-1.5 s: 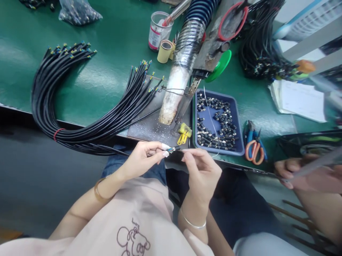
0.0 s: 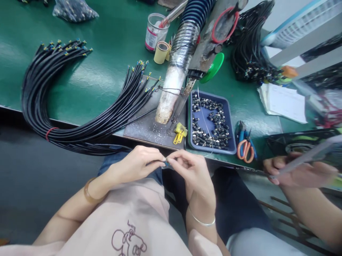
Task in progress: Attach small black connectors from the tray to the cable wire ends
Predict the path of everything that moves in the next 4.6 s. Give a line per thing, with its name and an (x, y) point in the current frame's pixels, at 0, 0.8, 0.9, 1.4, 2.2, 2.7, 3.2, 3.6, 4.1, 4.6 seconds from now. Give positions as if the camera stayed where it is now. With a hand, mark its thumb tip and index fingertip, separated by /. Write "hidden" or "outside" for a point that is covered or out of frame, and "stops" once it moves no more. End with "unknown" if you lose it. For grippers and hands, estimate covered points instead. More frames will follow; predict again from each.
black cable with colored wire ends: (155, 161) (150, 151) (149, 151) (152, 145) (154, 136) (154, 138) (155, 142) (154, 141) (153, 140) (154, 138)
small black connector: (167, 161) (172, 151) (172, 149) (171, 142) (172, 134) stops
thin silver solder wire: (206, 127) (210, 124) (209, 125) (215, 126) (208, 122) stops
left hand: (163, 162)/(164, 169) (167, 154)/(168, 156) (167, 152)/(168, 154) (165, 145)/(162, 149) (166, 134)/(165, 138) (165, 136)/(164, 140) (164, 140)/(166, 141) (163, 138)/(162, 144) (164, 138)/(161, 144) (167, 137)/(164, 140)
right hand: (167, 158)/(166, 162) (171, 151)/(167, 151) (171, 150)/(168, 148) (174, 149)/(175, 151) (172, 138)/(172, 143) (172, 140)/(171, 146) (173, 141)/(174, 145) stops

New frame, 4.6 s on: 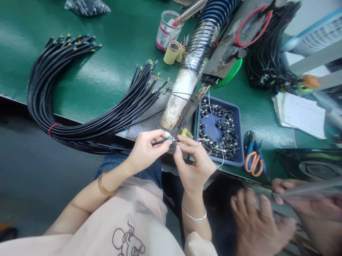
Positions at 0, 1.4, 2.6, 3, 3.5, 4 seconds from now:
black cable with colored wire ends: (158, 142) (158, 141) (158, 145) (159, 141) (159, 141) (160, 152)
small black connector: (177, 140) (177, 136) (177, 141) (178, 137) (177, 137) (180, 149)
thin silver solder wire: (216, 131) (212, 130) (210, 131) (210, 131) (213, 129) (234, 124)
left hand: (171, 142)/(168, 145) (171, 140)/(170, 142) (171, 144)/(166, 149) (171, 140)/(169, 144) (171, 140)/(168, 146) (172, 153)/(168, 160)
right hand: (177, 146)/(176, 150) (177, 141)/(176, 145) (175, 145)/(175, 147) (176, 140)/(175, 143) (176, 144)/(176, 148) (200, 150)/(198, 147)

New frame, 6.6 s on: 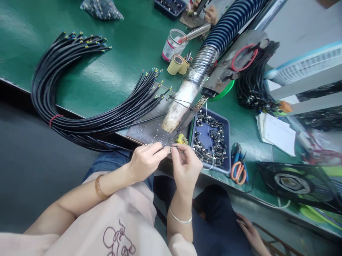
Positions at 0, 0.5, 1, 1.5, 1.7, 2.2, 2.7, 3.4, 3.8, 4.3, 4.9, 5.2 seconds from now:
black cable with colored wire ends: (159, 150) (160, 146) (159, 145) (157, 149) (155, 146) (156, 150) (160, 146) (160, 145) (158, 146) (156, 146) (146, 184) (123, 179)
small black connector: (173, 148) (174, 144) (175, 141) (176, 147) (174, 147) (172, 151) (175, 143) (175, 141) (174, 140) (174, 144) (159, 202) (136, 178)
thin silver solder wire: (211, 138) (215, 135) (208, 136) (210, 135) (210, 136) (208, 137) (208, 136) (205, 136) (206, 136) (207, 136) (220, 143) (220, 142)
left hand: (165, 151)/(169, 149) (164, 144)/(169, 146) (167, 143)/(170, 147) (168, 148)/(168, 151) (166, 147)/(167, 147) (165, 148)/(165, 154) (165, 144)/(168, 151) (167, 142)/(171, 146) (168, 142)/(170, 148) (165, 142)/(166, 148) (151, 191)/(150, 198) (129, 180)/(124, 188)
right hand: (172, 146)/(170, 149) (206, 158)/(215, 155) (175, 148)/(174, 151) (175, 151)/(175, 152) (173, 151)/(174, 153) (173, 155)/(173, 156) (173, 149)/(173, 151) (174, 145)/(174, 146) (174, 144)/(173, 145) (171, 147)/(171, 152) (216, 175)/(206, 174) (175, 136)/(178, 150)

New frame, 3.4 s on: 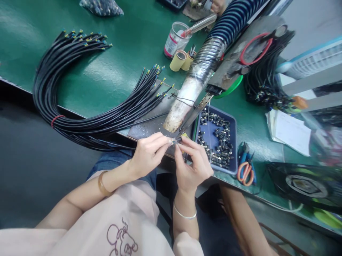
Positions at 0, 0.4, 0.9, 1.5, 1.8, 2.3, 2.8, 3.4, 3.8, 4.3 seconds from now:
black cable with colored wire ends: (161, 145) (160, 146) (158, 146) (147, 184) (125, 178) (117, 167) (120, 164) (155, 155) (154, 151) (154, 150)
small black connector: (177, 141) (177, 140) (176, 144) (160, 202) (138, 177) (129, 163) (131, 161) (174, 159) (172, 154) (170, 150)
yellow clip with sponge: (184, 137) (184, 137) (184, 137) (184, 137) (183, 140) (177, 142) (178, 142) (187, 142) stops
thin silver solder wire: (209, 137) (210, 137) (212, 136) (227, 145) stops
left hand: (169, 142)/(173, 146) (170, 141)/(172, 148) (167, 142)/(168, 148) (153, 191)/(152, 198) (131, 179)/(126, 187) (128, 170)/(123, 170) (132, 168)/(128, 167) (169, 160)/(167, 165) (171, 155)/(167, 156) (171, 155)/(167, 153)
right hand: (177, 144)/(177, 146) (176, 144)/(175, 145) (173, 147)/(173, 152) (222, 177)/(210, 175) (177, 135)/(181, 150) (173, 146)/(177, 161) (175, 144)/(178, 156) (175, 152)/(179, 170) (177, 150)/(170, 156) (170, 151)/(167, 154)

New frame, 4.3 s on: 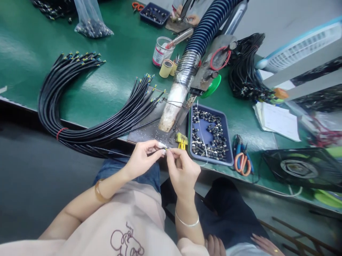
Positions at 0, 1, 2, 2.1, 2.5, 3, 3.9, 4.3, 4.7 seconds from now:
black cable with colored wire ends: (153, 151) (156, 151) (155, 148) (155, 148) (157, 142) (157, 140) (157, 146) (157, 144) (156, 142)
small black connector: (168, 149) (174, 150) (172, 147) (172, 147) (173, 140) stops
thin silver solder wire: (201, 134) (199, 133) (201, 131) (203, 136) (198, 133) (197, 131) (198, 132) (198, 131) (196, 130)
left hand: (169, 153)/(165, 152) (169, 153)/(167, 154) (169, 149)/(166, 151) (169, 148)/(166, 150) (170, 142)/(166, 144) (170, 142)/(168, 142) (170, 146)/(167, 148) (170, 143)/(167, 146) (173, 142)/(169, 143)
right hand: (168, 151)/(166, 154) (175, 147)/(172, 153) (206, 156)/(209, 153) (186, 154)/(187, 152) (174, 146)/(174, 150) (174, 144)/(174, 148) (175, 146)/(174, 150) (174, 145)/(174, 149) (173, 143)/(173, 147)

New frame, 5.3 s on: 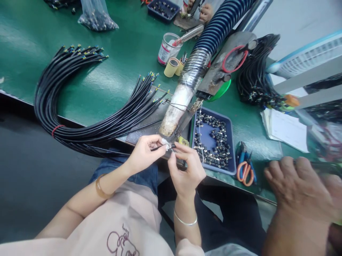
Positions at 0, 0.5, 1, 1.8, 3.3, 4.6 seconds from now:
black cable with colored wire ends: (156, 148) (156, 146) (157, 146) (155, 148) (119, 166) hidden
thin silver solder wire: (200, 135) (199, 136) (200, 135) (201, 135) hidden (211, 111)
left hand: (173, 148)/(167, 149) (172, 146)/(168, 148) (175, 148)/(168, 149) (170, 149)/(168, 150) (139, 175)/(141, 177) (125, 185)/(126, 184)

